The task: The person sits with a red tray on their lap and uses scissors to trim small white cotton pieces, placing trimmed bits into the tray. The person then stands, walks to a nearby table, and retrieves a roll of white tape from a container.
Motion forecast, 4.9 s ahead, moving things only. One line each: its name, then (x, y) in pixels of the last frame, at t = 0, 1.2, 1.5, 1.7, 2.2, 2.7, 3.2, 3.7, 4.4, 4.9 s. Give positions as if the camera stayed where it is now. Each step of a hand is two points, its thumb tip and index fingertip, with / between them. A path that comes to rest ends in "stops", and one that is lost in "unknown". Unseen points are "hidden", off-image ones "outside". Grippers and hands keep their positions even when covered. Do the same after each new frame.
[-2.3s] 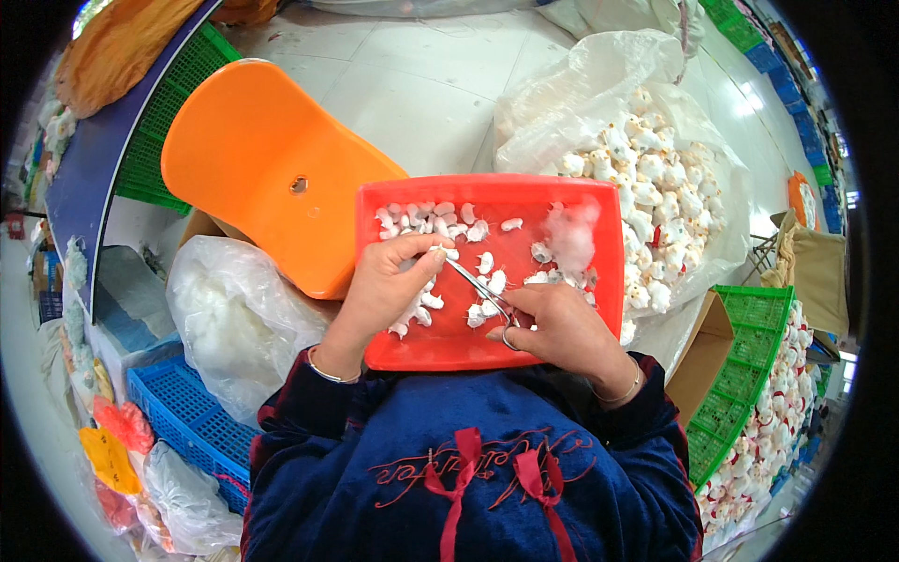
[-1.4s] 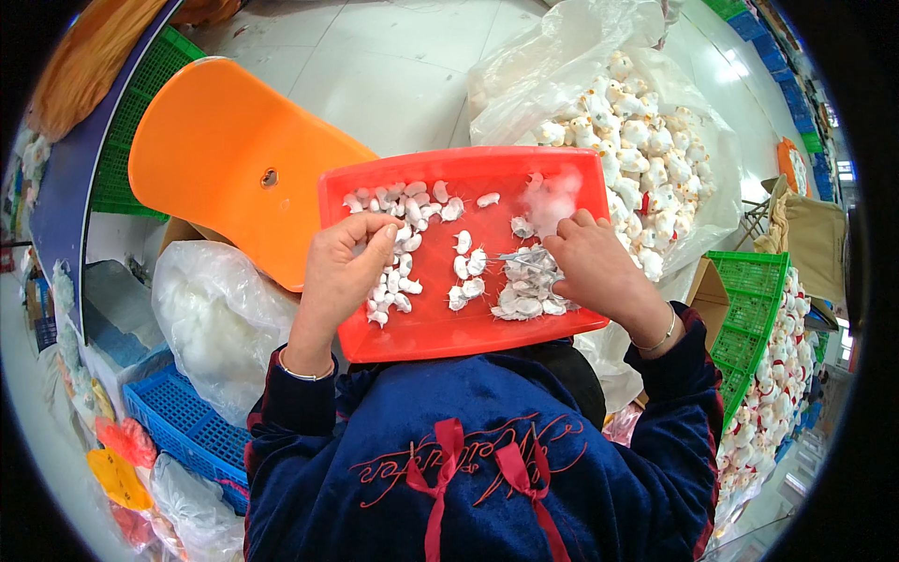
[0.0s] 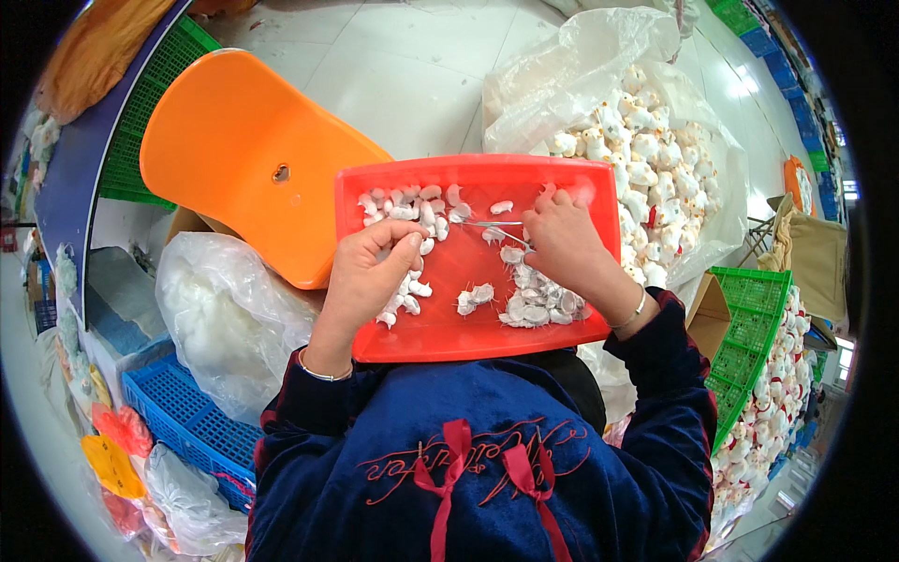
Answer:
metal scissors (forceps): (494, 226) (482, 265) (480, 263) (482, 266) (483, 272) (485, 278) (480, 280) (486, 294) (501, 292) (512, 284)
small white fabric piece: (426, 244) (432, 246) (440, 250) (437, 246) (442, 252) (439, 259) (436, 257) (436, 272) (438, 271) (453, 260)
small wad of white cotton stuffing: hidden (402, 311) (408, 315) (406, 312) (404, 311) (402, 312) (408, 320) (415, 329) (400, 321) (394, 301)
left hand: (415, 240)/(426, 236) (416, 248)/(422, 251) (427, 253)/(434, 258) (423, 253)/(431, 257) (424, 250)/(432, 244) (424, 252)/(431, 245) (424, 254)/(422, 247) (463, 286)/(474, 276) (452, 285)/(460, 271) (436, 242)/(428, 263)
right hand: (539, 250)/(535, 226) (521, 305)/(522, 277) (508, 298)/(516, 265) (517, 311)/(522, 281) (512, 317)/(510, 287) (513, 321)/(509, 293) (502, 335)/(503, 296) (512, 339)/(508, 313) (537, 342)/(541, 321) (554, 326)/(557, 307)

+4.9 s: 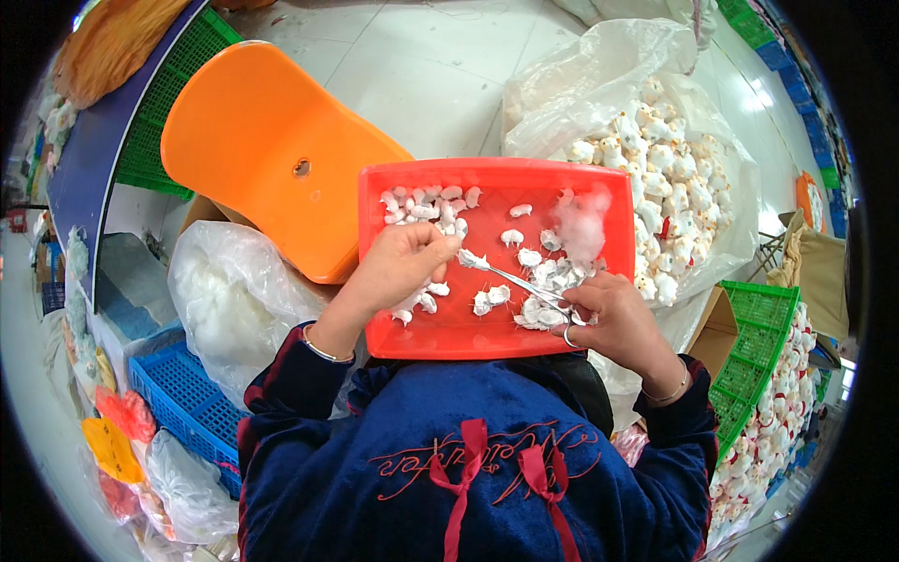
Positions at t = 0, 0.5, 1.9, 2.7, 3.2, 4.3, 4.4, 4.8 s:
metal scissors (forceps): (528, 287) (530, 298) (511, 290) (515, 307) (516, 315) (537, 310) stops
small white fabric piece: (472, 260) (472, 256) (477, 255) (468, 276) (457, 284) (483, 277) (485, 279) (478, 274)
small wad of white cotton stuffing: (412, 298) (422, 299) (438, 307) (433, 326) (412, 320) (420, 309) stops
left hand: (456, 242)/(447, 262) (465, 246)/(470, 253) (462, 249)/(474, 248) (487, 290)/(499, 269) (463, 291)/(460, 292) (473, 274)/(489, 270) (480, 275)/(484, 277) (468, 271)/(472, 265)
right hand: (568, 330)/(572, 311) (572, 332)/(571, 300) (524, 347)/(528, 304) (527, 351)/(535, 334) (540, 364)/(548, 351) (559, 360)/(571, 352) stops

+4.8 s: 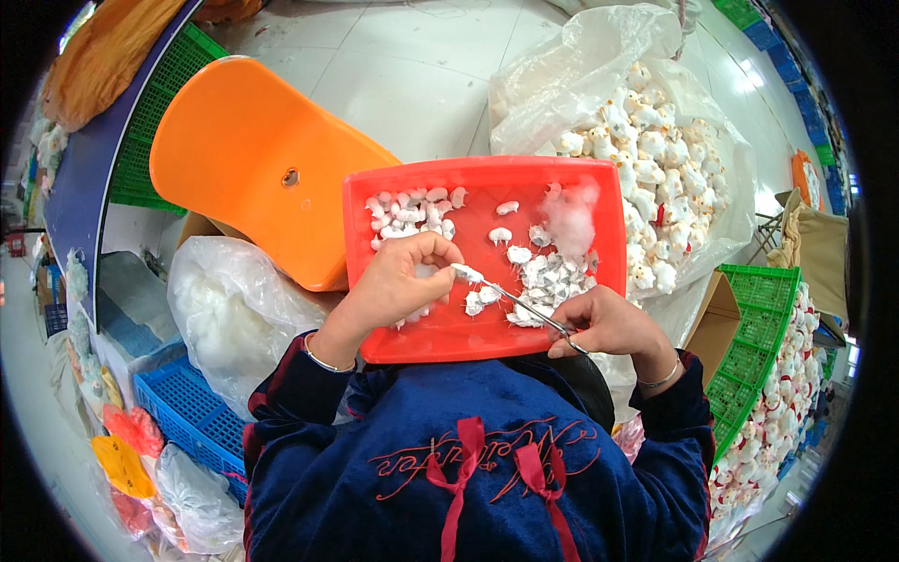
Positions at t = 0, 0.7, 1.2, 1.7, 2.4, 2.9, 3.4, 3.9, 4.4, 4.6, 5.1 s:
metal scissors (forceps): (528, 308) (524, 299) (510, 296) (501, 290) (493, 287) (496, 284) (513, 286) (487, 276) (525, 262) (513, 267) (513, 273)
small white fabric piece: (468, 274) (466, 260) (465, 248) (465, 243) (466, 241) (470, 238) (479, 270) (456, 229) (438, 230) (451, 240) (459, 250)
small wad of white cotton stuffing: (416, 312) (427, 307) (431, 304) (439, 304) (445, 302) (436, 302) (433, 296) (429, 290) (483, 248) (474, 250) (474, 264)
left hand: (457, 272)/(461, 266) (459, 255)/(464, 252) (459, 252)/(465, 241) (457, 249)/(464, 236) (460, 248)/(462, 244) (459, 243)/(466, 237) (472, 276)/(475, 274) (437, 222)/(448, 220) (429, 228)/(436, 223) (447, 243)/(454, 235) (459, 255)/(465, 253)
right hand: (549, 356)/(561, 349) (544, 351)/(551, 341) (529, 345)/(534, 316) (510, 340)/(523, 323) (493, 343)/(504, 324) (495, 334)/(507, 313) (538, 317)/(536, 291) (519, 330)/(521, 273) (556, 299)/(551, 271) (546, 303)/(544, 271) (543, 310)/(539, 279)

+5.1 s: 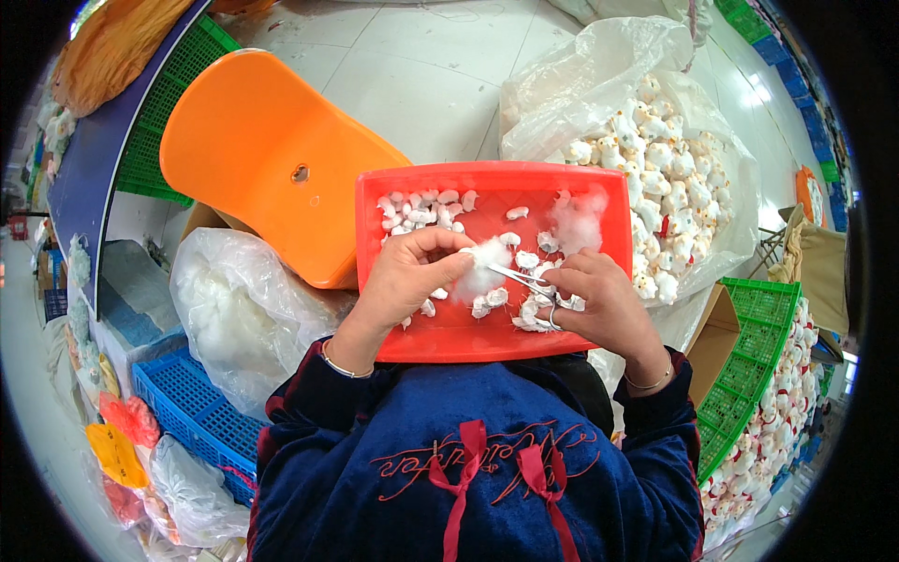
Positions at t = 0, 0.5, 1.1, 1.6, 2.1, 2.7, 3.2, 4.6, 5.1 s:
metal scissors (forceps): (520, 277) (532, 270) (523, 272) (523, 270) (525, 279) (513, 263) stops
small white fabric piece: (468, 253) (449, 243) (474, 251) (456, 251) (464, 255) (456, 245) (442, 242) (454, 244) (462, 249)
small wad of white cotton stuffing: (482, 267) (470, 256) (486, 261) (479, 258) (488, 259) (479, 246) (469, 246) (471, 252) (478, 246)
left hand: (468, 258)/(474, 255) (451, 244)/(454, 242) (472, 256)/(476, 250) (464, 254)/(467, 250) (471, 258)/(476, 252) (457, 253)/(463, 239) (451, 242)/(455, 238) (452, 242)/(456, 240) (459, 245)/(465, 242)
right hand: (549, 315)/(546, 284) (572, 311)/(563, 267) (551, 312)/(549, 281) (565, 310)/(560, 258) (551, 315)/(547, 281) (552, 312)/(554, 276) (559, 301)/(559, 248) (558, 297)/(550, 261) (546, 300)/(537, 266)

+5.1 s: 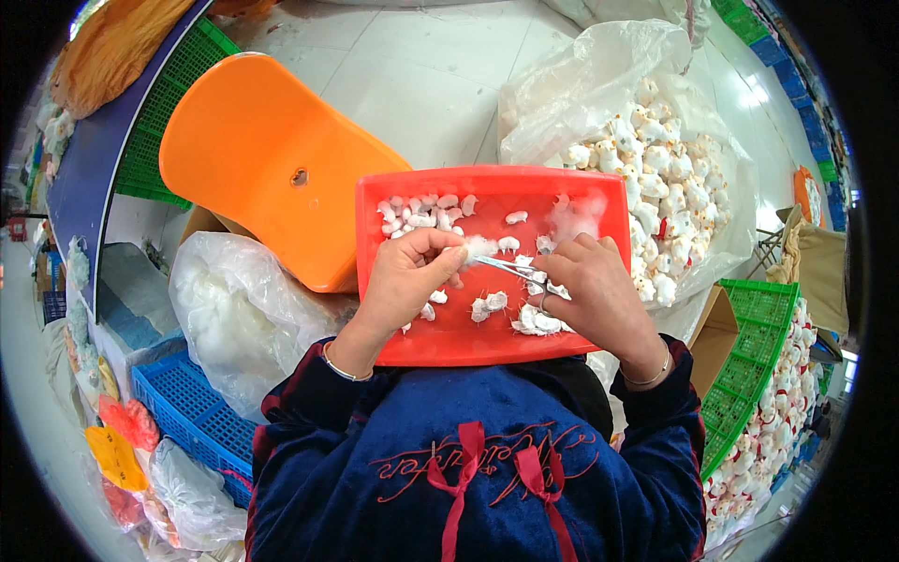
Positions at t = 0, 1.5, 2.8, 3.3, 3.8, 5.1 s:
metal scissors (forceps): (511, 268) (509, 272) (499, 268) (505, 284) (470, 276) (486, 253)
small white fabric piece: (464, 253) (466, 258) (450, 243) (458, 247) (451, 213) (451, 210)
small wad of white cotton stuffing: (479, 250) (472, 261) (459, 246) (464, 253) (460, 223) (460, 216)
left hand: (461, 249)/(466, 245) (459, 255)/(467, 250) (443, 245)/(451, 232) (447, 247)/(458, 232) (443, 232)/(445, 210) (450, 224)/(459, 210)
right hand: (547, 303)/(538, 269) (544, 312)/(535, 275) (515, 323)/(518, 276) (523, 332)/(522, 306) (457, 321)/(468, 312) (490, 302)/(507, 276)

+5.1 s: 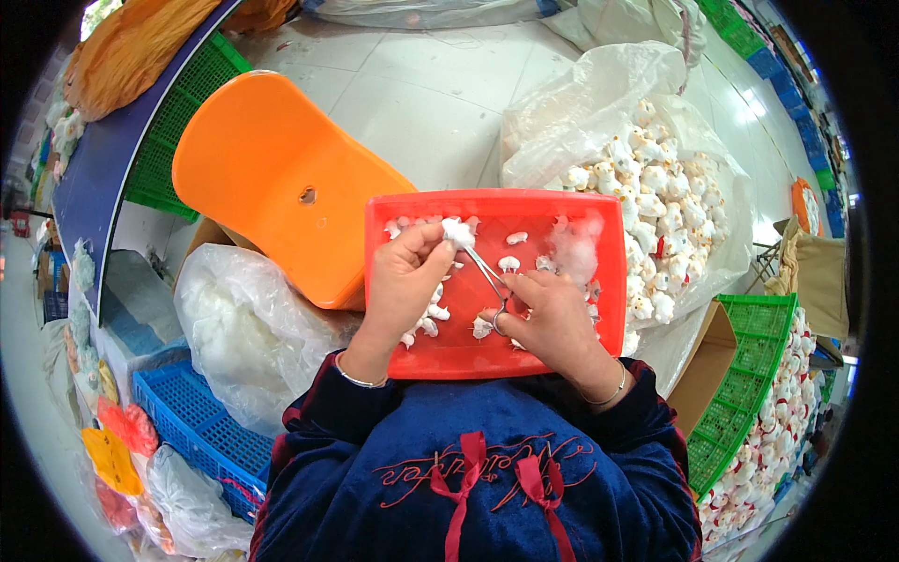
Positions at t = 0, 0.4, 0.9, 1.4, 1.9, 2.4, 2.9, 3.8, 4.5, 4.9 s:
metal scissors (forceps): (486, 271) (500, 268) (486, 268) (500, 271) (506, 257) (509, 274) (496, 275) (493, 279) (476, 273) (475, 265)
small white fabric piece: (454, 230) (437, 228) (444, 233) (461, 247) (454, 250) (464, 257) (452, 256) (448, 244) (439, 241) (430, 242)
left hand: (452, 243)/(461, 231) (436, 238)/(451, 227) (444, 246)/(454, 225) (452, 250)/(459, 237) (446, 249)/(455, 241) (455, 255)/(465, 248) (444, 252)/(452, 252) (450, 257)/(462, 238) (446, 255)/(458, 241) (436, 255)/(449, 236)
right hand: (490, 318)/(506, 294) (520, 325)/(529, 284) (507, 321)/(515, 291) (527, 309)/(529, 276) (548, 304)/(545, 262) (543, 310)/(537, 279) (547, 307)/(542, 266) (523, 329)/(525, 299) (499, 327)/(504, 298) (504, 316)/(511, 274)

